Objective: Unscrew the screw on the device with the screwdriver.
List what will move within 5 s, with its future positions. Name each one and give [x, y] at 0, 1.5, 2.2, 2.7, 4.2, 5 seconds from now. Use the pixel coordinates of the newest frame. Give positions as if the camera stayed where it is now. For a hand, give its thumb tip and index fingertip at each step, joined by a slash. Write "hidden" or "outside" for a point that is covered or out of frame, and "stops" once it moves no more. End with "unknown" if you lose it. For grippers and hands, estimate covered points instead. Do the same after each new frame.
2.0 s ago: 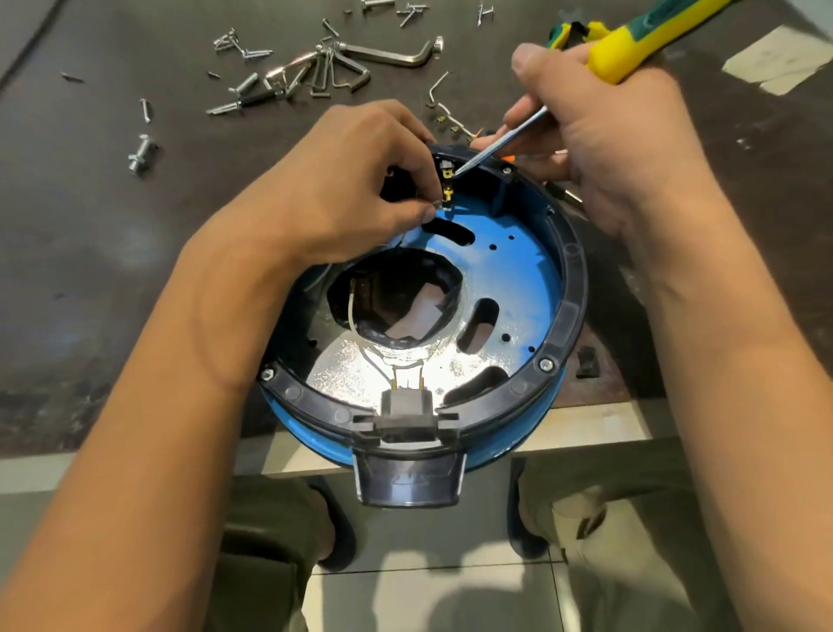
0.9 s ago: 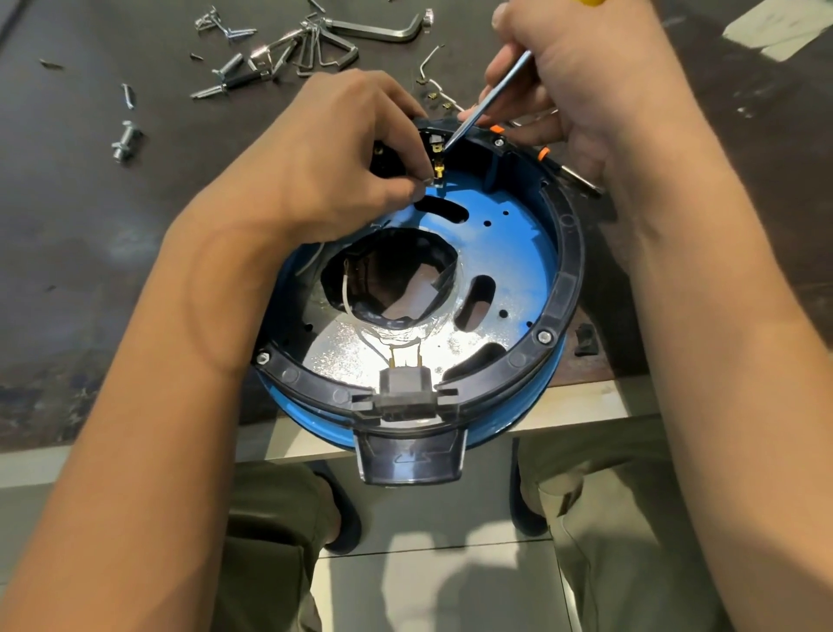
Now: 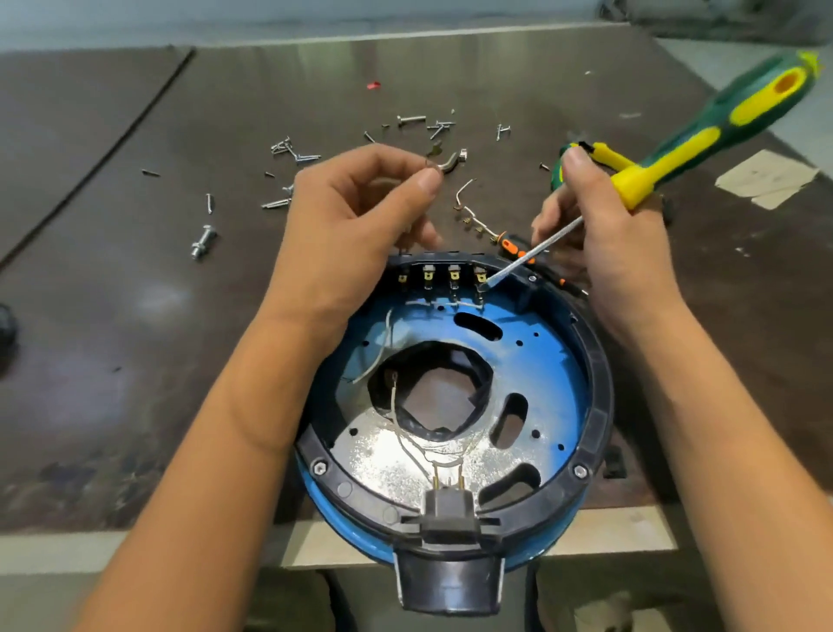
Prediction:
green and yellow screwdriver: [651, 172] [677, 236] [680, 244] [687, 250] [676, 260] [695, 289]
white wire with brass terminals: [388, 326] hidden [455, 306] [458, 304] [448, 303] [450, 303]
left hand: [436, 185]/[439, 189] [496, 274]/[488, 273] [478, 306]/[484, 292] [478, 306]/[484, 289] [453, 302]/[482, 294] [447, 303]/[481, 298]
right hand: [565, 148]/[548, 225] [672, 201]/[592, 226] [625, 206]/[608, 237] [592, 247]/[597, 250] [556, 271]/[554, 282] [573, 299]/[561, 296]

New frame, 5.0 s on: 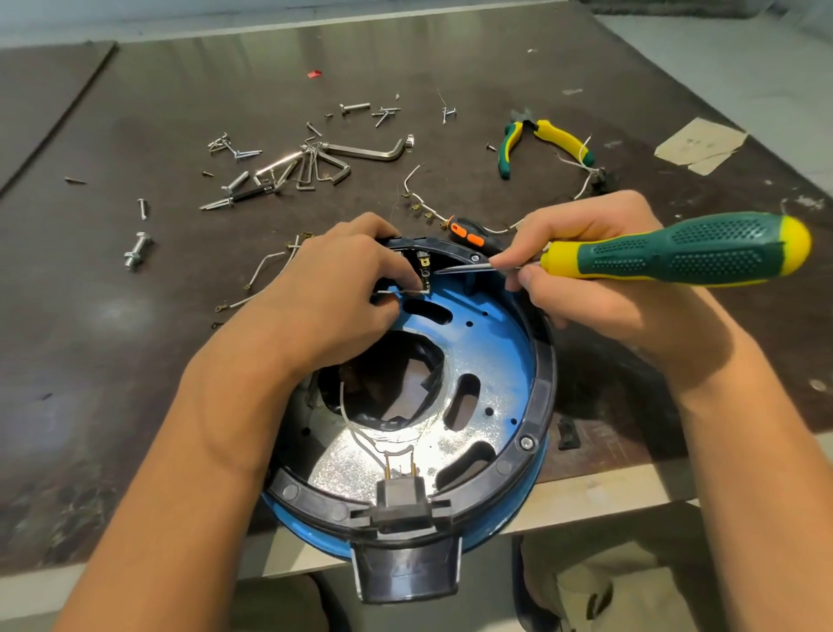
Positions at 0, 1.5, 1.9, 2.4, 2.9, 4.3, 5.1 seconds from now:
green and yellow screwdriver: [625, 257] [608, 232] [604, 193] [613, 223] [596, 235] [572, 155] [593, 180]
left hand: [394, 292]/[429, 284] [401, 289]/[431, 280] [400, 288]/[430, 281] [399, 285]/[429, 280] [448, 284]/[438, 288] [432, 283]/[429, 283] [436, 301]/[430, 293]
right hand: [514, 276]/[500, 275] [495, 260]/[491, 271] [502, 242]/[514, 257] [509, 254]/[505, 266] [501, 252]/[505, 263] [491, 218]/[511, 218] [509, 237]/[531, 235]

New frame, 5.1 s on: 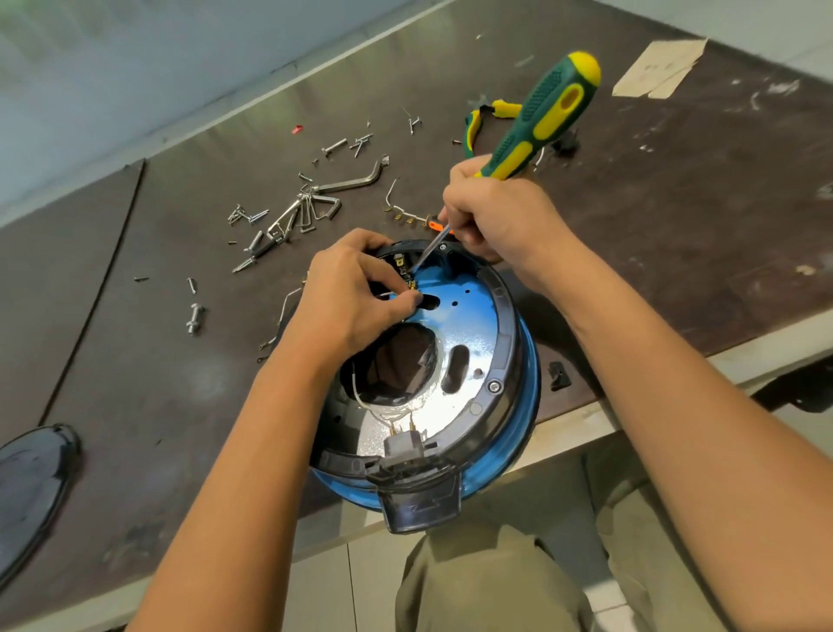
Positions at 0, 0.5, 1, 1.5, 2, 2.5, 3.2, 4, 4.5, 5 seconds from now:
green and yellow screwdriver: [508, 156] [510, 173] [504, 226] [500, 233] [480, 216] [460, 242] [449, 176] [451, 200] [453, 151] [453, 149]
left hand: [419, 294]/[413, 289] [399, 297]/[374, 295] [395, 299]/[384, 294] [395, 295]/[389, 287] [397, 298]/[393, 293] [398, 298]/[396, 295] [388, 301]/[391, 292] stops
right hand: [458, 224]/[470, 218] [452, 231]/[475, 232] [432, 254]/[429, 263] [436, 260]/[431, 268] [408, 240]/[428, 267] [394, 258]/[423, 270] [399, 215]/[426, 239] [396, 236]/[427, 249] [401, 197]/[411, 218] [405, 195]/[411, 211]

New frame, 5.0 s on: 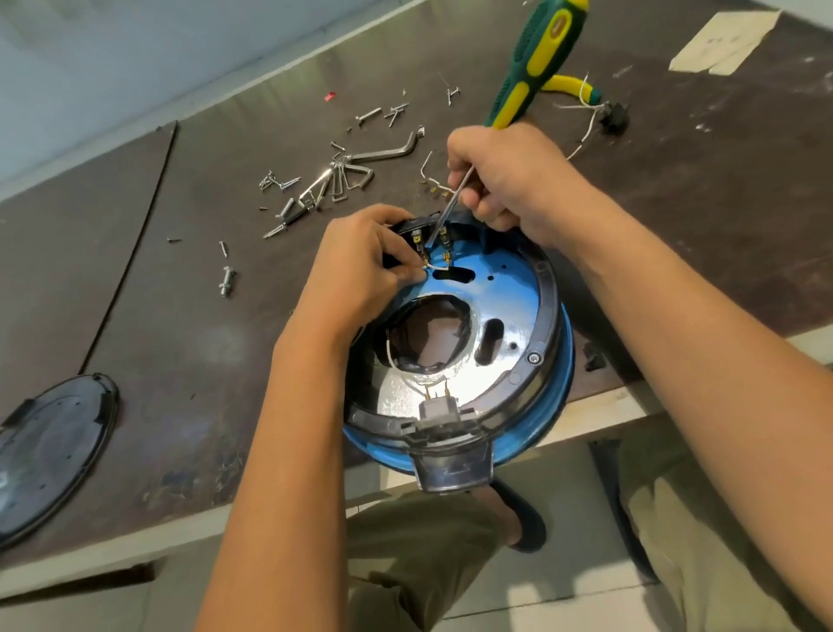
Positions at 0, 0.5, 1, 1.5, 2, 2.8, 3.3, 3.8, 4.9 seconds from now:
green and yellow screwdriver: [505, 113] [496, 123] [488, 100] [501, 101] [512, 163] hidden hidden [479, 190] [472, 136]
white wire with brass terminals: [429, 267] [430, 266] [429, 267] [429, 264] [418, 270] [414, 268] [416, 267] [409, 271] [404, 267]
left hand: [421, 274]/[425, 258] [423, 273]/[422, 256] [420, 270]/[424, 256] [419, 274]/[421, 259] [411, 271]/[400, 268] [410, 271]/[404, 273] [411, 267]/[401, 274] [411, 270]/[400, 275] [404, 274]/[391, 256]
right hand: [450, 162]/[456, 178] [437, 167]/[448, 194] [437, 135]/[445, 171] [442, 142]/[450, 175] [438, 199]/[470, 224] unknown

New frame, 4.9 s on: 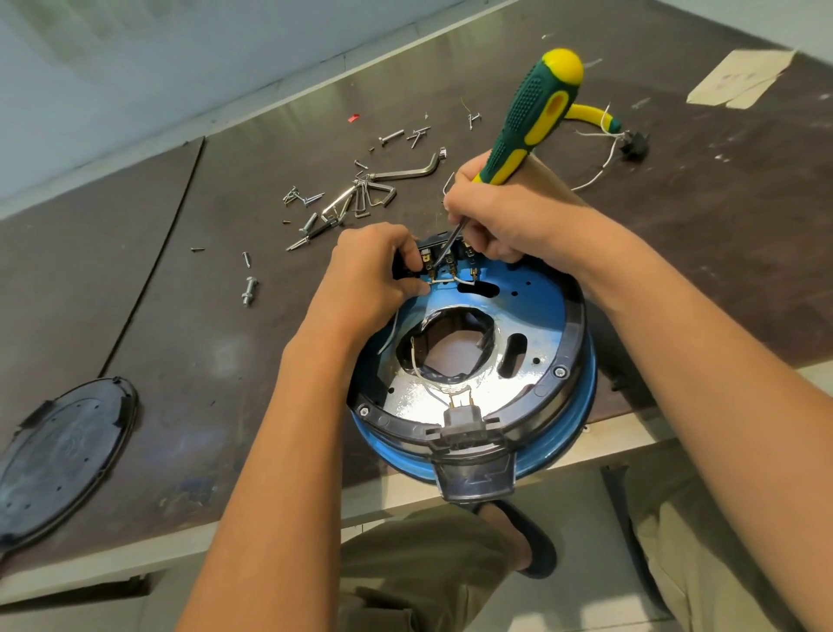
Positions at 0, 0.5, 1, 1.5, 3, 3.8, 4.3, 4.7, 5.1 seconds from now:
green and yellow screwdriver: [505, 160] [505, 150] [504, 139] [498, 155] [495, 146] [478, 201] [471, 210] [473, 184] [482, 173]
left hand: [428, 290]/[417, 272] [425, 287]/[427, 281] [424, 288]/[429, 280] [412, 288]/[426, 281] [409, 287]/[425, 281] [409, 291]/[408, 298] stops
right hand: [448, 203]/[460, 219] [451, 194]/[458, 209] [450, 178]/[458, 200] [442, 189]/[457, 213] [446, 181]/[456, 206] [424, 229]/[459, 245] [412, 231]/[449, 248] [421, 215]/[441, 238] [425, 205]/[437, 230]

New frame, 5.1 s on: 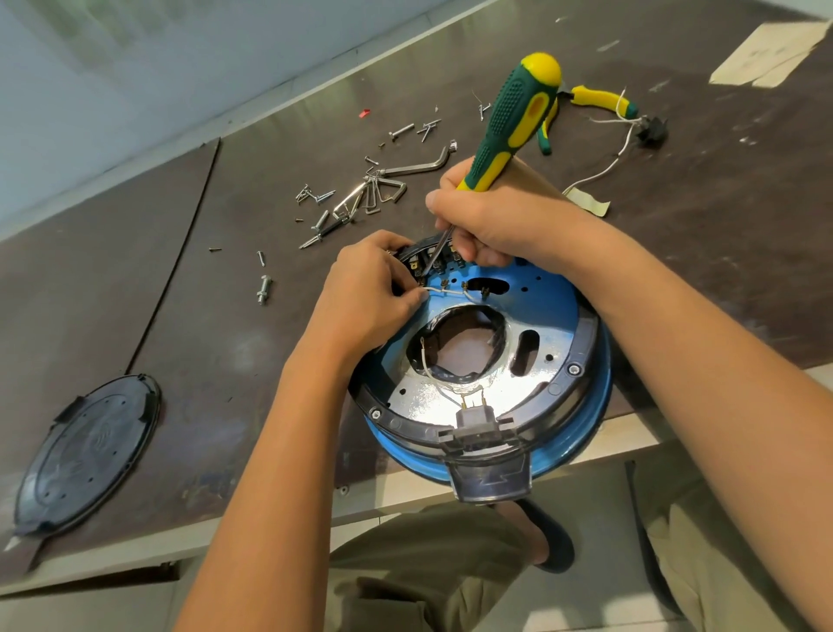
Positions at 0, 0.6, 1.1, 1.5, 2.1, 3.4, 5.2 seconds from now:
green and yellow screwdriver: [488, 167] [481, 182] [488, 164] [480, 187] [480, 171] [577, 133] hidden
white wire with brass terminals: [428, 289] [429, 289] [429, 289] [427, 287] [428, 291] [321, 292] [321, 292]
left hand: [422, 290]/[420, 297] [421, 289]/[422, 298] [425, 290]/[425, 296] [421, 287]/[420, 296] [429, 291]/[427, 299] [443, 310]/[432, 330] unknown
right hand: [431, 201]/[443, 226] [425, 212]/[457, 236] [428, 198]/[445, 224] [423, 214]/[460, 238] [432, 209]/[452, 231] [479, 151]/[505, 196] unknown

